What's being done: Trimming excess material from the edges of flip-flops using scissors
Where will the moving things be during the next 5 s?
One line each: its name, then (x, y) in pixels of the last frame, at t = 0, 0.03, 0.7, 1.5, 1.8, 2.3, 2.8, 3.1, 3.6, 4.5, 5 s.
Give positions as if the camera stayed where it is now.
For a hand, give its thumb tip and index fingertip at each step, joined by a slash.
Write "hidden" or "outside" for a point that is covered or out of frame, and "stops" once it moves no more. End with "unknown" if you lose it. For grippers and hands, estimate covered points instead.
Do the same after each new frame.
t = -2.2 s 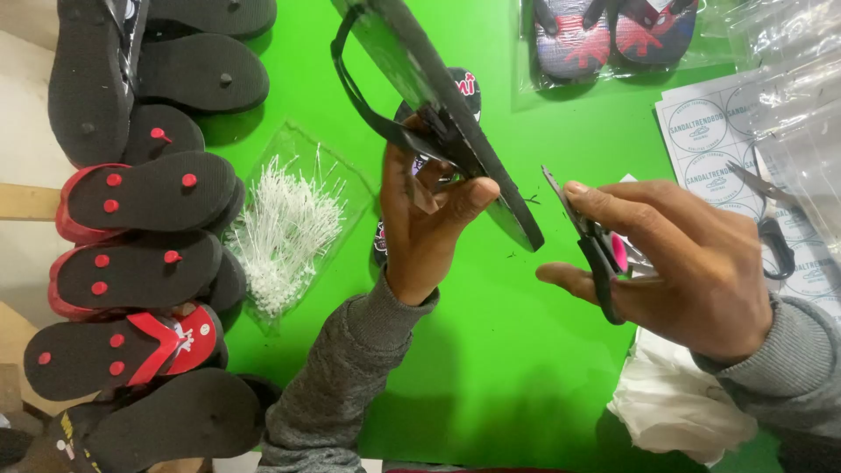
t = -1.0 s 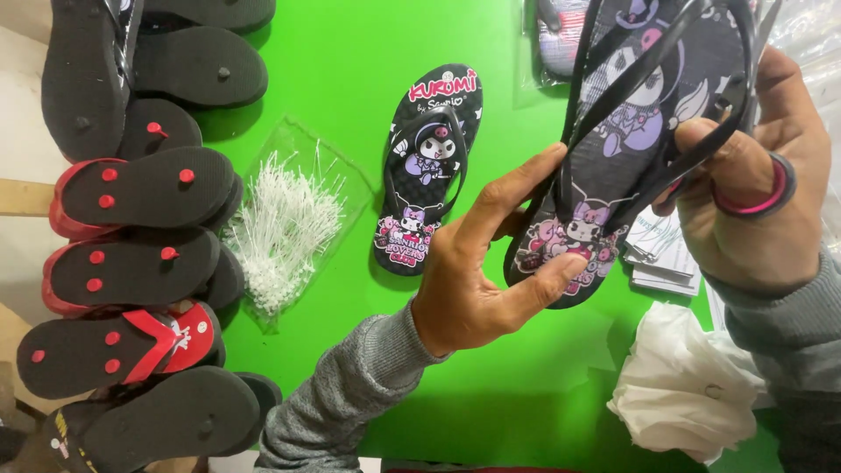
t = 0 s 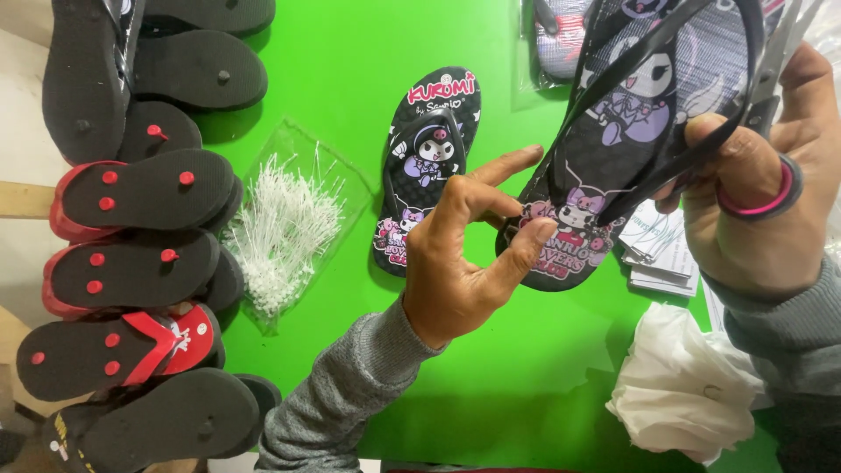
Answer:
black Kuromi print flip-flop: (637, 112) (636, 112) (586, 109) (495, 129) (474, 147) (421, 128) (423, 128) (423, 126) (427, 123) (432, 121) (434, 122)
scissors with black and pink handles: (762, 116) (761, 116) (798, 115) (661, 194) (609, 232) (577, 236) stops
left hand: (545, 226)/(512, 215) (548, 228)/(512, 206) (475, 172)/(472, 135) (496, 189)/(466, 109) (517, 199)/(458, 113) (440, 177)/(406, 89) (443, 170)/(417, 95) (456, 175)/(421, 97) (464, 179)/(429, 103) (475, 183)/(430, 102) (477, 184)/(431, 103)
right hand: (700, 120)/(756, 47) (696, 122)/(752, 51) (705, 121)/(752, 40) (597, 187)/(643, 139) (561, 236)/(593, 183) (543, 259)/(558, 192) (544, 259)/(553, 202) (538, 266)/(550, 201) (539, 263)/(548, 201) (532, 268)/(549, 195) (541, 253)/(552, 196)

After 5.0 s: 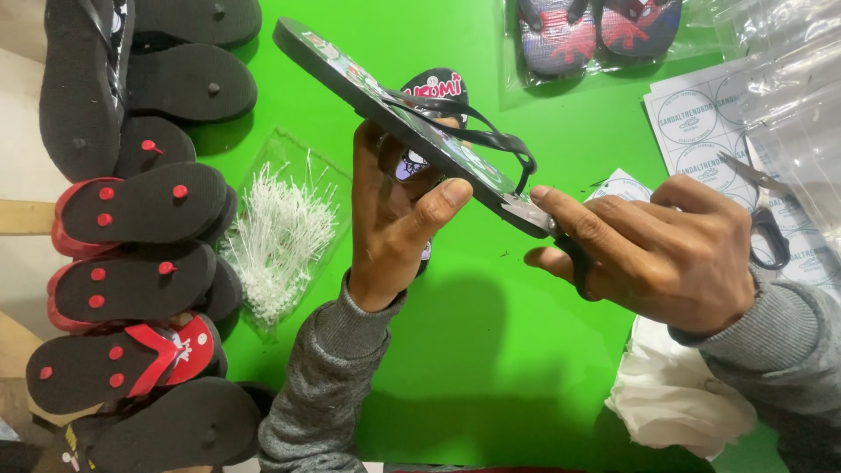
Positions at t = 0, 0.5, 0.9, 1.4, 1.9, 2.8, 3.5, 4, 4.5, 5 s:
black Kuromi print flip-flop: (414, 129) (418, 129) (421, 129) (427, 129) (437, 134) (447, 139) (454, 142) (455, 139) (459, 143) (466, 149)
left hand: (460, 188)/(412, 110) (475, 195)/(417, 112) (478, 197)/(414, 111) (483, 201)/(413, 109) (496, 209)/(427, 116) (507, 213)/(432, 117) (504, 211)/(436, 114) (503, 208)/(438, 116) (508, 213)/(442, 115) (516, 219)/(451, 124)
right hand: (531, 254)/(539, 197) (523, 267)/(539, 192) (539, 255)/(547, 198) (537, 257)/(547, 196) (534, 260)/(549, 195) (525, 255)/(551, 188) (524, 271)/(554, 195) (528, 261)/(555, 197) (531, 254)/(556, 196) (530, 253)/(558, 196)

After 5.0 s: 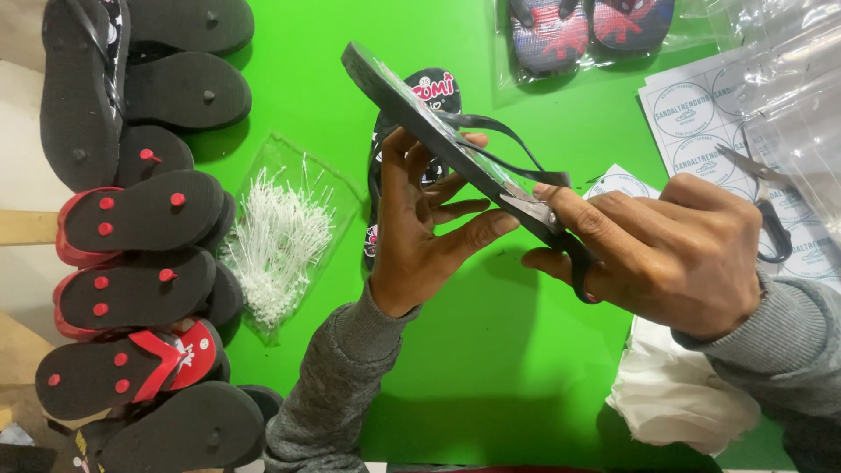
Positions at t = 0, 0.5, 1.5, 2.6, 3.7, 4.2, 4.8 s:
black Kuromi print flip-flop: (455, 150) (462, 154) (476, 172) (489, 186) (502, 202) (496, 200) (502, 204)
left hand: (507, 219)/(439, 125) (514, 221)/(446, 129) (522, 227)/(469, 140) (546, 253)/(505, 165) (534, 243)/(488, 160) (525, 232)/(481, 157) (532, 241)/(490, 171)
right hand: (523, 252)/(550, 195) (523, 245)/(550, 194) (528, 243)/(552, 196) (569, 229)/(552, 200) (521, 275)/(566, 219) (521, 273)/(570, 228) (526, 263)/(565, 224)

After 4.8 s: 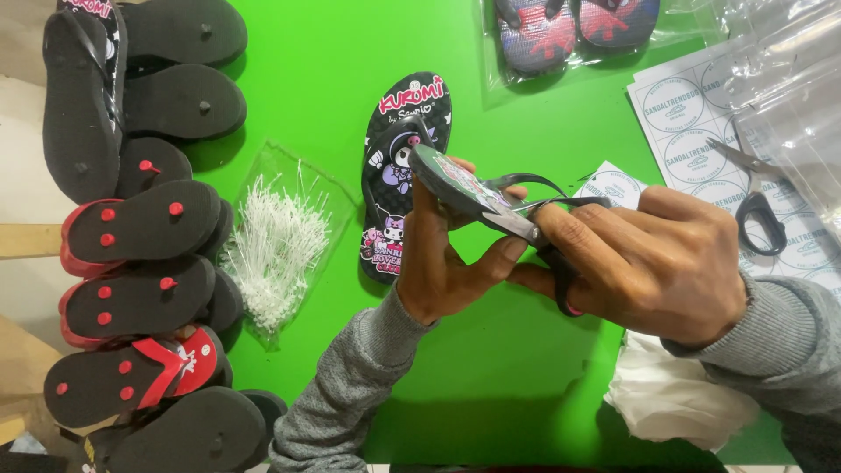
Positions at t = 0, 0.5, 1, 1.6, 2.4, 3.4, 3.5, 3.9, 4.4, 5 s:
black Kuromi print flip-flop: (489, 205) (448, 178) (432, 166) (427, 168) (360, 178) (371, 175) (370, 174) (377, 175) (369, 169) (372, 159)
scissors with black and pink handles: (549, 250) (587, 232) (581, 231) (623, 188) (539, 238) (527, 252) (527, 252) (528, 252) (531, 246) (536, 246)
left hand: (519, 241)/(476, 173) (423, 227)/(393, 153) (447, 265)/(340, 196) (340, 220)/(352, 158) (361, 213)/(299, 131) (365, 199)/(322, 124) (368, 199)/(326, 124) (380, 202)/(328, 127) (348, 185)/(321, 130) (396, 168)/(324, 107)
right hand: (512, 263)/(550, 224) (516, 251)/(576, 204) (519, 241)/(568, 195) (545, 208)/(598, 151) (509, 251)/(527, 203) (503, 260)/(506, 216) (500, 265)/(504, 214) (502, 266)/(505, 217) (502, 274)/(507, 212) (502, 272)/(513, 208)

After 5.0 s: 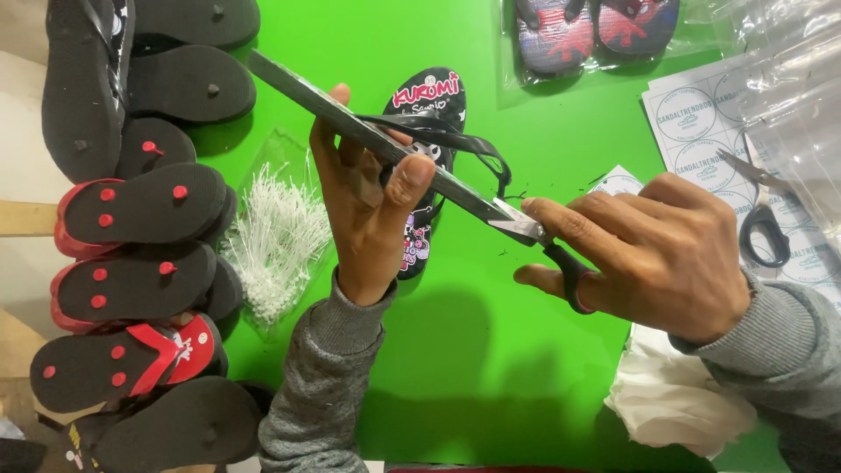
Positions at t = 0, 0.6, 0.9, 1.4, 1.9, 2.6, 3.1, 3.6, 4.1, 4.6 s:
black Kuromi print flip-flop: (394, 151) (393, 149) (395, 149) (403, 153) (411, 153) (411, 153) (413, 153) (417, 156) (425, 159) (430, 161)
left hand: (420, 161)/(348, 95) (415, 158)/(348, 98) (424, 162)/(353, 98) (434, 168)/(361, 103) (447, 171)/(370, 103) (453, 178)/(369, 100) (456, 181)/(370, 101) (462, 189)/(374, 104) (471, 197)/(383, 105) (478, 202)/(386, 106)

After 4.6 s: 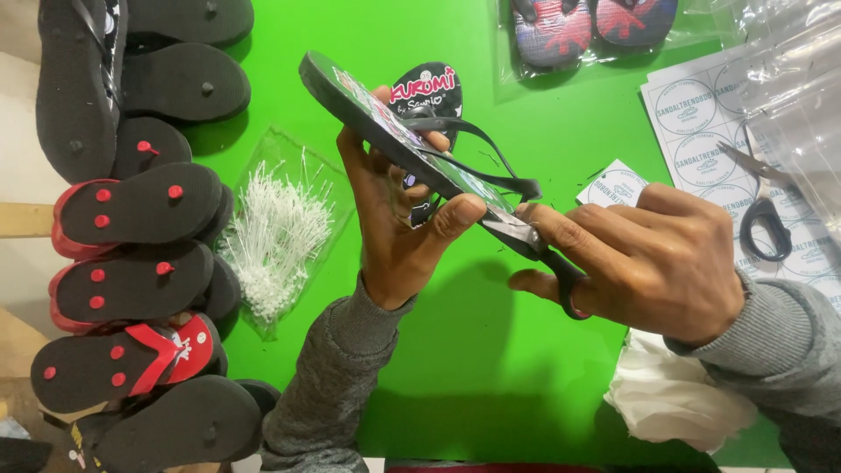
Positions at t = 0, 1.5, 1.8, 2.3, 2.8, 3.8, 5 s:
black Kuromi print flip-flop: (423, 158) (438, 162) (434, 159) (407, 170) (425, 156) (454, 140) (498, 192)
scissors with black and pink handles: (552, 256) (552, 265) (552, 261) (599, 202) (606, 209) (590, 242) (693, 166)
left hand: (472, 199)/(378, 102) (514, 262)/(392, 96) (516, 252)/(385, 96) (404, 207)/(397, 86) (412, 187)/(399, 185) (455, 174)/(393, 91) (484, 204)/(469, 120)
right hand: (508, 277)/(530, 214) (508, 289)/(533, 218) (509, 283)/(533, 214) (540, 239)/(564, 180) (555, 248)/(561, 207) (530, 277)/(550, 226) (607, 170)/(665, 118)

